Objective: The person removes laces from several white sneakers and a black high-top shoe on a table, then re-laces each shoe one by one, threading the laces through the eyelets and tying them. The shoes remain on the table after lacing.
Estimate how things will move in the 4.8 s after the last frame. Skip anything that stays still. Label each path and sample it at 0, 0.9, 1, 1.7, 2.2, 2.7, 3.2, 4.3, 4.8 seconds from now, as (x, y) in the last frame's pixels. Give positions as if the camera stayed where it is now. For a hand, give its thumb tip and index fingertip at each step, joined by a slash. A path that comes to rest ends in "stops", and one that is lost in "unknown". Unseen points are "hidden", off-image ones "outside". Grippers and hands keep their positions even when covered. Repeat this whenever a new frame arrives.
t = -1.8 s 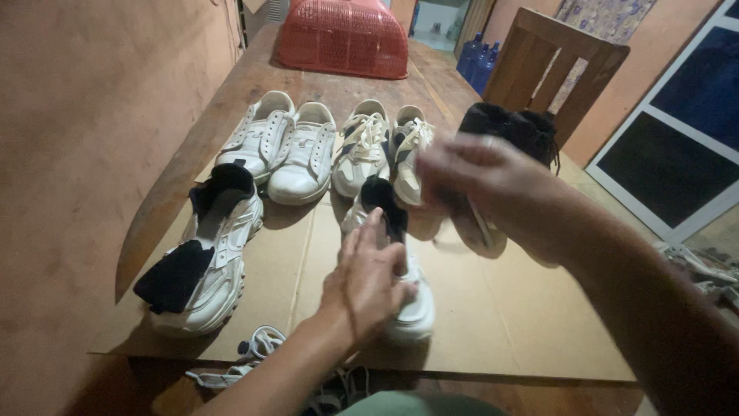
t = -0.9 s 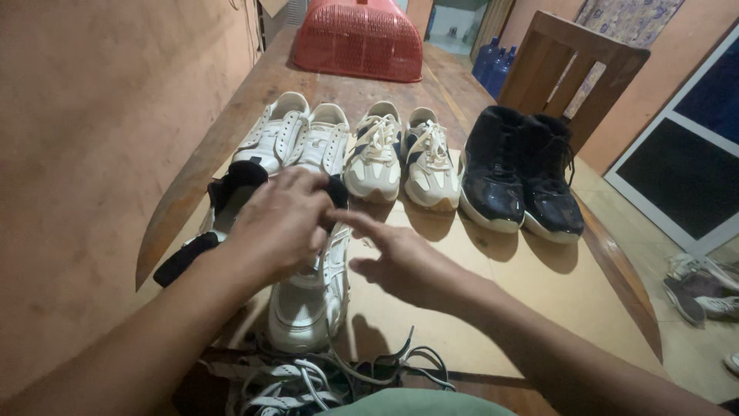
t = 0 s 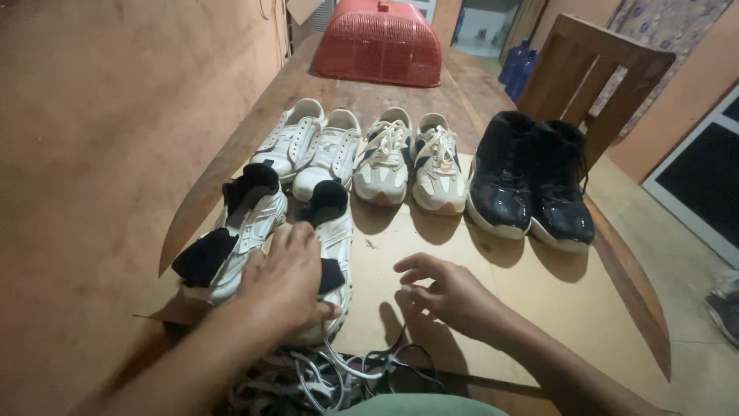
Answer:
chunky white sneaker with black tongue: (321, 257) (346, 190) (345, 219) (320, 238) (308, 239) (308, 224) (311, 226) (296, 266) (296, 266)
cream and navy sneaker: (385, 157) (385, 157) (385, 157) (385, 157) (385, 157) (380, 163) (388, 174) (381, 268) (385, 265)
cream and navy sneaker: (438, 164) (438, 164) (438, 164) (438, 164) (438, 164) (434, 173) (438, 198) (454, 273) (456, 269)
cream flat shoelace: (387, 143) (387, 143) (387, 143) (387, 143) (387, 143) (384, 146) (393, 162) (380, 238) (382, 238)
left hand: (337, 317)/(311, 234) (342, 182)/(354, 190) (354, 214)/(370, 222) (320, 258)/(302, 235) (289, 271)/(308, 244) (316, 283)/(309, 247) (301, 272)/(301, 239) (367, 232)/(341, 213) (376, 222)/(352, 219)
right hand: (405, 292)/(397, 271) (444, 277)/(433, 274) (442, 278)/(430, 275) (438, 249)/(426, 242) (419, 200)/(412, 196) (397, 146)/(404, 122) (406, 167)/(415, 149) (415, 209)/(411, 203) (469, 225)/(467, 218)

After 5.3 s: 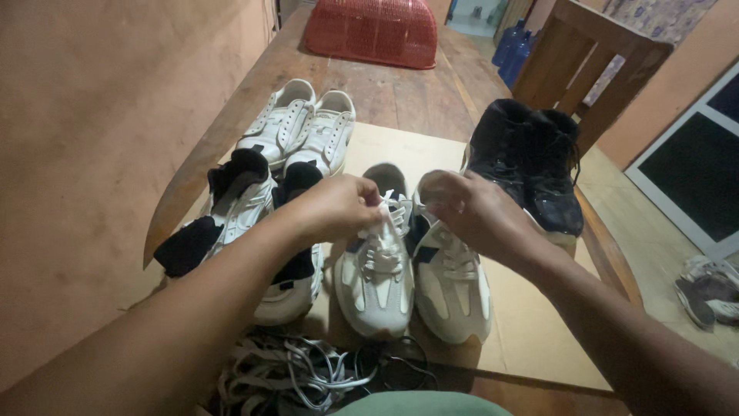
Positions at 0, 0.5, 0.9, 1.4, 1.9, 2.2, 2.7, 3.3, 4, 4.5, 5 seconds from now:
cream flat shoelace: (385, 229) (374, 193) (379, 228) (387, 224) (385, 218) (390, 204) (389, 223) stops
left hand: (391, 215)/(379, 214) (318, 108)/(312, 123) (361, 202)/(361, 216) (381, 217)/(383, 198) (380, 161)/(375, 171) (346, 123)/(345, 156) (347, 212)/(331, 230) (405, 211)/(406, 225) (386, 197)/(381, 196) (393, 182)/(390, 182) (391, 191)/(384, 191)
right hand: (431, 213)/(430, 195) (453, 122)/(450, 122) (449, 215)/(425, 205) (401, 205)/(404, 204) (416, 190)/(416, 191) (471, 185)/(459, 180) (482, 328)/(448, 310) (414, 199)/(407, 192) (406, 211)/(402, 202) (406, 200)/(404, 197) (403, 202)/(414, 205)

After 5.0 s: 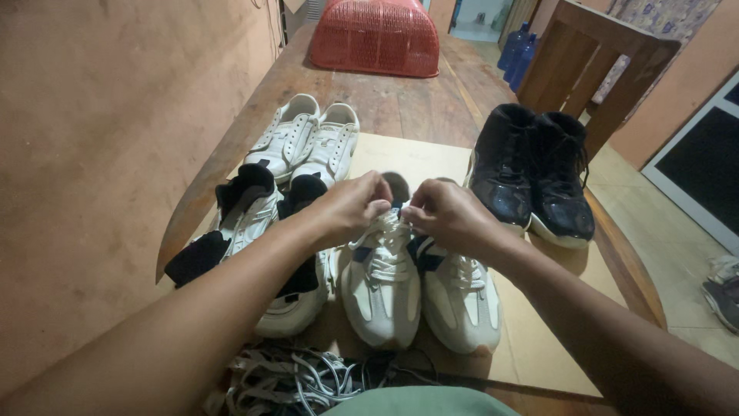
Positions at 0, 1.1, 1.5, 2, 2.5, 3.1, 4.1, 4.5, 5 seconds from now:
left hand: (390, 204)/(384, 203) (359, 186)/(357, 195) (366, 212)/(370, 218) (341, 140)/(333, 156) (374, 198)/(373, 201) (372, 89)/(379, 110) (392, 227)/(389, 218) (358, 186)/(342, 164) (384, 231)/(378, 221)
right hand: (402, 214)/(414, 216) (432, 188)/(427, 200) (410, 193)/(407, 201) (456, 174)/(455, 178) (425, 186)/(419, 193) (397, 271)/(401, 273) (412, 226)/(403, 196) (439, 156)/(432, 144) (395, 244)/(389, 229)

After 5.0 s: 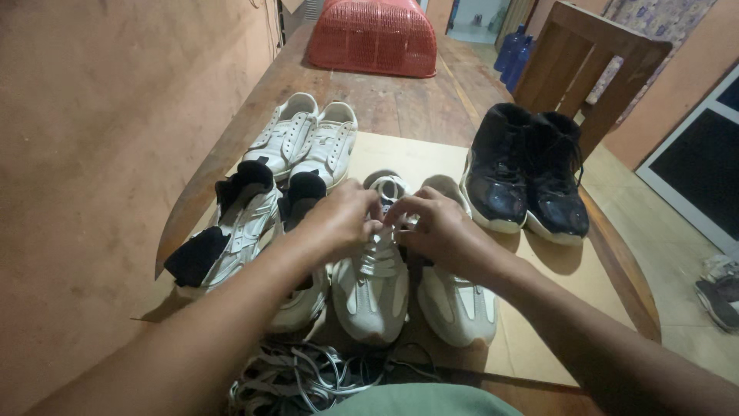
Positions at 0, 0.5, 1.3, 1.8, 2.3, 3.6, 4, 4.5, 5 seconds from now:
cream flat shoelace: (383, 236) (390, 221) (383, 239) (381, 240) (384, 233) (388, 231) (384, 230) (385, 227) (383, 235)
left hand: (384, 228)/(378, 218) (409, 199)/(397, 195) (379, 235)/(378, 223) (382, 219)/(384, 206) (363, 219)/(379, 212) (377, 215)/(373, 229) (374, 223)/(372, 236) (359, 186)/(363, 191) (360, 224)/(344, 224)
right hand: (395, 241)/(389, 226) (434, 87)/(429, 78) (398, 222)/(393, 213) (397, 229)/(391, 220) (402, 225)/(407, 214) (400, 211)/(399, 216) (396, 206)/(407, 219) (457, 192)/(446, 189) (402, 211)/(403, 214)

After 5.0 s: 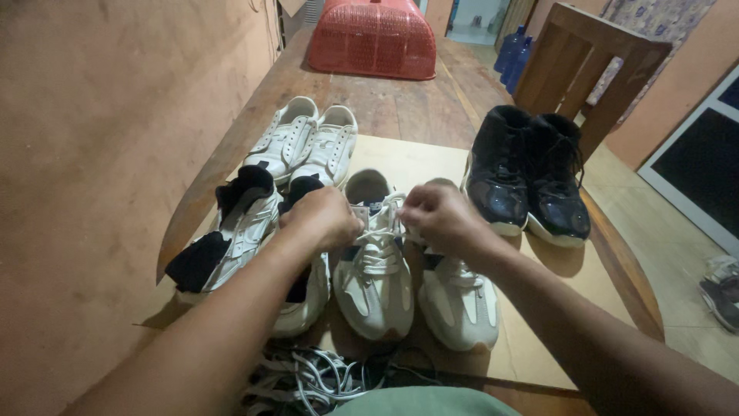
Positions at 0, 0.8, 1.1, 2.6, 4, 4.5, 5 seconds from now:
left hand: (357, 226)/(341, 226) (353, 179)/(345, 194) (362, 222)/(356, 226) (367, 239)/(363, 227) (367, 225)/(369, 214) (369, 243)/(374, 217) (372, 220)/(356, 207)
right hand: (399, 212)/(400, 216) (411, 230)/(417, 225) (464, 134)/(454, 141) (398, 240)/(390, 224) (405, 232)/(392, 229) (371, 241)/(373, 233) (361, 247)/(380, 239)

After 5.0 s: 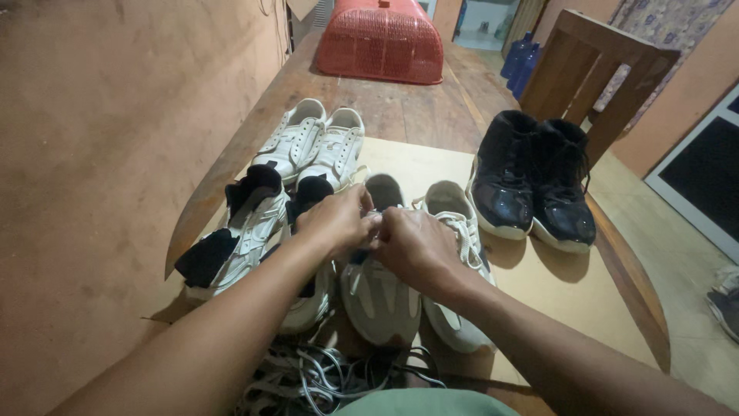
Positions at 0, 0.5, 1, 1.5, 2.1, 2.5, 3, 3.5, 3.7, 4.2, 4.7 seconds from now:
cream flat shoelace: (375, 245) (379, 247) (381, 249) (379, 244) (383, 254) (389, 263) (387, 256) (401, 263) (398, 258) (393, 259) (400, 268)
left hand: (379, 222)/(363, 209) (383, 219)/(368, 217) (379, 216)/(365, 212) (379, 211)/(367, 211) (379, 222)/(367, 216) (376, 218)/(366, 215) (375, 209)/(361, 205) (399, 248)/(382, 238) (391, 244)/(379, 236) (396, 234)/(376, 230) (387, 234)/(381, 240)
right hand: (367, 248)/(387, 241) (383, 246)/(389, 248) (378, 234)/(392, 260) (384, 220)/(383, 236) (373, 224)/(380, 242) (368, 237)/(373, 242) (424, 237)/(441, 257) (408, 216)/(390, 202) (398, 224)/(390, 209) (400, 224)/(399, 210) (399, 222)/(397, 205)

